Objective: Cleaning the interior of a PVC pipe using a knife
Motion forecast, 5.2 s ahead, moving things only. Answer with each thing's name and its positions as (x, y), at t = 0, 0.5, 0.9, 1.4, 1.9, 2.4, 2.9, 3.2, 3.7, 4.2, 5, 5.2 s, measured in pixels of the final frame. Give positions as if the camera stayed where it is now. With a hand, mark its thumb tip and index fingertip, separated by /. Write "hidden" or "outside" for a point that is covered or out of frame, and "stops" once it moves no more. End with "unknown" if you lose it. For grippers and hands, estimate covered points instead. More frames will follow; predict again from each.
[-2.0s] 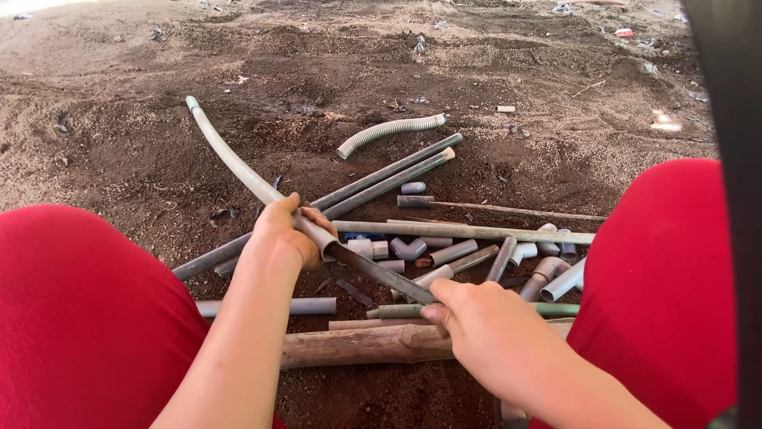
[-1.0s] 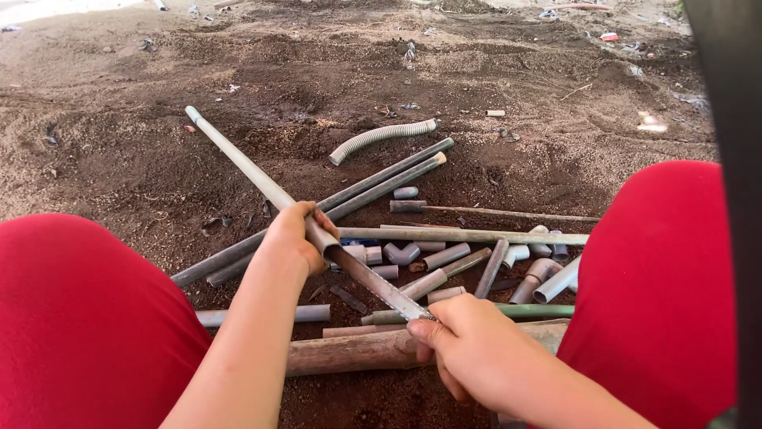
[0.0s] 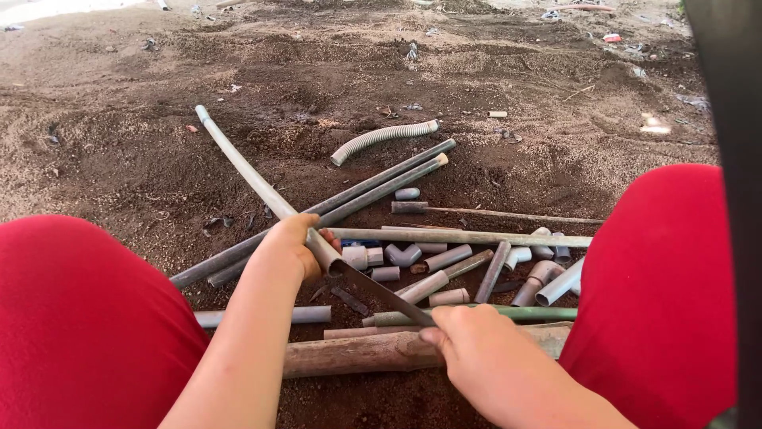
long curved light gray PVC pipe: (262, 188) (278, 172) (283, 178) (278, 177) (277, 179) (279, 183) (270, 170) (272, 171) (277, 182) (274, 179) (280, 180) (282, 179)
knife with taped handle: (421, 318) (404, 318) (419, 301) (411, 319) (421, 308) (429, 333) (414, 300) (411, 305) (422, 296) (415, 312) (432, 297) (431, 302)
left hand: (316, 220)/(320, 230) (285, 191)/(311, 208) (325, 193)/(339, 205) (273, 194)/(309, 200) (277, 184)/(312, 200) (293, 191)/(326, 208) (264, 178)/(299, 188) (272, 174)/(307, 192) (288, 188)/(320, 208) (282, 189)/(315, 206) (293, 191)/(326, 204) (297, 190)/(330, 206)
right hand: (428, 335)/(449, 352) (387, 314)/(398, 359) (404, 298)/(413, 341) (397, 321)/(407, 367) (416, 316)/(429, 353) (420, 308)/(396, 351) (427, 301)/(416, 313) (394, 305)/(400, 343) (434, 310)/(446, 321) (406, 310)/(409, 352) (436, 311)/(457, 328) (427, 310)/(448, 339)

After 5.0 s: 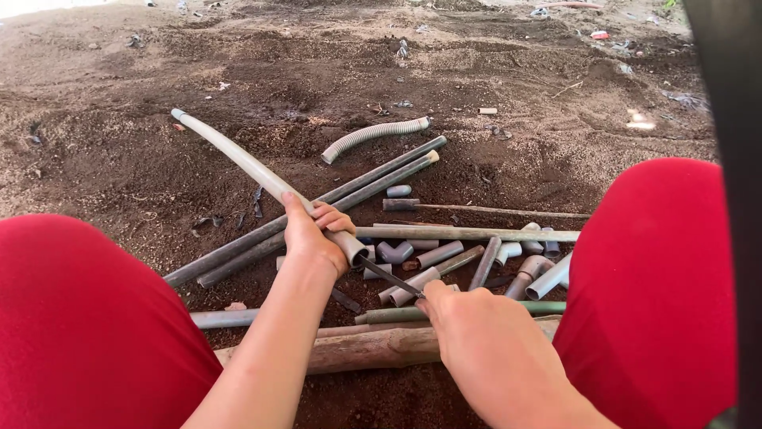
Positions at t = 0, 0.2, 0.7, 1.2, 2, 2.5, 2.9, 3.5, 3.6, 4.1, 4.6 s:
long curved light gray PVC pipe: (269, 180) (271, 179) (268, 171) (259, 168) (262, 177) (262, 177) (267, 179) (259, 169) (256, 168) (262, 184) (259, 180)
knife with taped handle: (423, 297) (422, 302) (439, 251) (411, 292) (412, 299) (420, 278) (422, 294) (394, 271) (391, 272) (421, 272) (405, 285)
left hand: (282, 191)/(316, 204) (287, 190)/(320, 206) (279, 176)/(315, 190) (260, 176)/(293, 183) (282, 172)/(303, 197) (290, 170)/(305, 196) (298, 176)/(316, 200) (275, 157)/(291, 184) (271, 158)/(288, 186) (291, 185)/(311, 197) (270, 186)/(298, 184)
right hand: (427, 311)/(448, 327) (418, 310)/(439, 339) (483, 277)/(451, 249) (408, 293)/(381, 308) (407, 294)/(386, 315) (418, 285)/(434, 311) (406, 281)/(408, 325) (410, 285)/(414, 265) (408, 284)/(410, 268) (422, 288)/(460, 310) (390, 273)/(410, 324)

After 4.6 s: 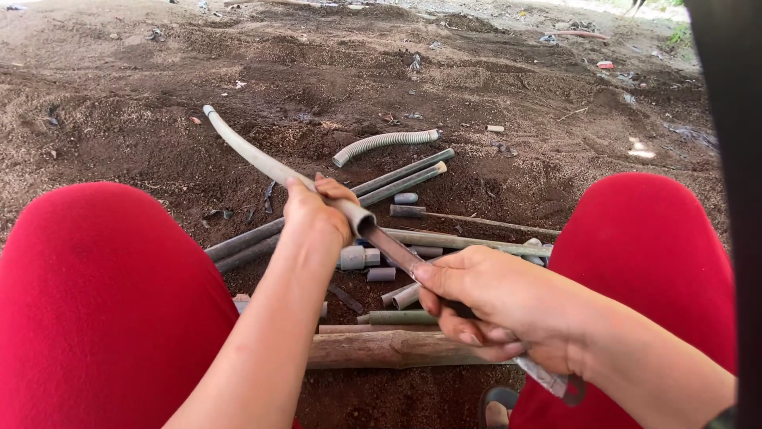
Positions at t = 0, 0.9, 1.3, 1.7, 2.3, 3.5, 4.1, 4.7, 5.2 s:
long curved light gray PVC pipe: (279, 172) (283, 174) (281, 176) (283, 182) (287, 180) (295, 179) (287, 180) stops
knife with taped handle: (426, 276) (421, 277) (420, 278) (432, 271) (440, 279) (436, 281) (435, 268) (447, 271) (436, 253)
left hand: (289, 178)/(317, 178) (291, 179)/(314, 181) (293, 178)/(306, 187) (301, 190)/(329, 200) (302, 192)/(332, 199) (302, 186)/(335, 191) (308, 190)/(339, 198) (310, 192)/(344, 201) (307, 192)/(337, 202)
right hand: (411, 264)/(430, 314) (405, 269)/(425, 314) (410, 276)/(422, 326) (485, 304)/(472, 305) (421, 274)/(431, 316) (419, 292)/(400, 313) (441, 270)/(424, 289) (441, 289)/(444, 295) (473, 279)/(438, 246)

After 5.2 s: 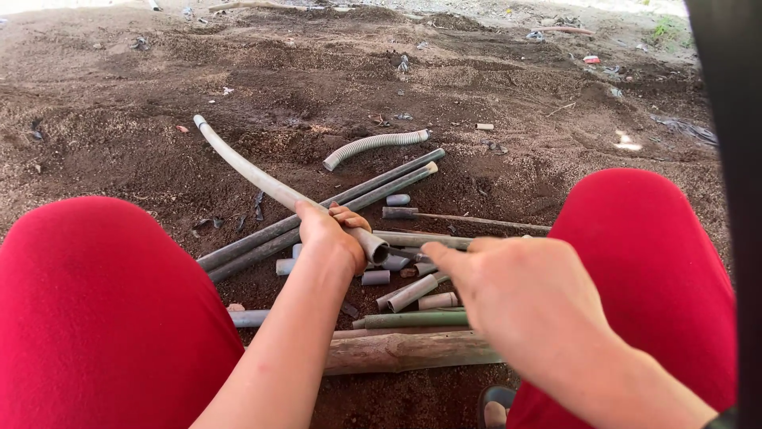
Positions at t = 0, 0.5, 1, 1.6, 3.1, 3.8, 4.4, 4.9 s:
long curved light gray PVC pipe: (280, 192) (280, 185) (274, 186) (269, 182) (265, 182) (209, 175) (251, 168) (248, 162)
knife with taped handle: (429, 257) (416, 283) (431, 252) (419, 278) (428, 290) (501, 227) (427, 253) (421, 267)
left hand: (299, 197)/(329, 207) (295, 191)/(320, 194) (301, 192)/(321, 198) (289, 186)/(313, 193) (272, 189)/(301, 188) (291, 249)/(229, 224) (321, 186)/(331, 185) (293, 187)/(325, 178)
right hand: (467, 283)/(431, 250) (418, 283)/(393, 291) (458, 264)/(431, 240) (412, 285)/(397, 301) (424, 272)/(384, 293) (512, 222)/(477, 232) (424, 276)/(428, 287) (420, 284)/(410, 247)

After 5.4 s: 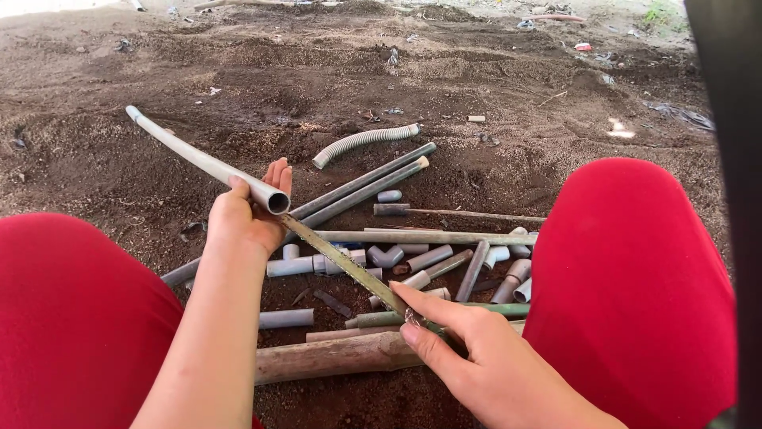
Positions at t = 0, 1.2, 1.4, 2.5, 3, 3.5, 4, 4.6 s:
long curved light gray PVC pipe: (205, 162) (224, 163) (224, 163) (230, 169) (226, 162) (230, 162) (238, 165) (239, 171)
knife with taped handle: (405, 312) (407, 297) (406, 306) (429, 286) (388, 295) (421, 294) (446, 265) (431, 284)
left hand: (236, 182)/(262, 174) (276, 173)/(294, 181) (275, 172)/(287, 177) (300, 182)/(301, 187) (273, 173)/(292, 179) (276, 179)/(297, 183) (292, 182)/(314, 186) (298, 180)/(297, 179)
right hand: (405, 332)/(394, 284) (405, 307)/(366, 330) (399, 318)/(365, 340) (426, 305)/(413, 294) (402, 297)/(366, 317) (418, 311)/(407, 341) (491, 303)/(474, 303) (451, 273)/(381, 290)

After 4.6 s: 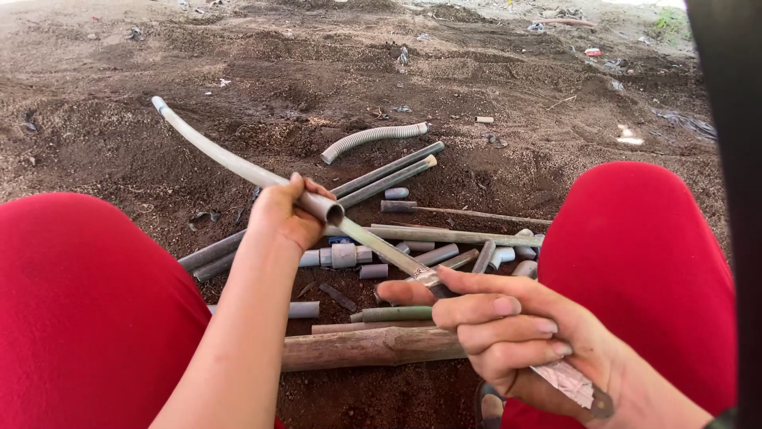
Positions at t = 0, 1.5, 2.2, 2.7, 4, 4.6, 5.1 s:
long curved light gray PVC pipe: (242, 168) (240, 171) (251, 166) (253, 175) (252, 171) (254, 171) (261, 173)
knife with taped handle: (435, 285) (427, 280) (436, 282) (448, 281) (413, 289) (414, 287) (400, 288)
left hand: (300, 179)/(299, 177) (302, 185)/(301, 185) (298, 177)/(299, 178) (318, 192)/(316, 190) (307, 179)/(311, 186) (307, 183)/(306, 183) (313, 184)/(312, 186)
right hand: (454, 275)/(384, 289) (439, 272)/(388, 300) (436, 297)/(460, 328) (459, 296)/(475, 321) (399, 307)/(425, 332) (425, 319)/(378, 298) (400, 310)/(402, 332)

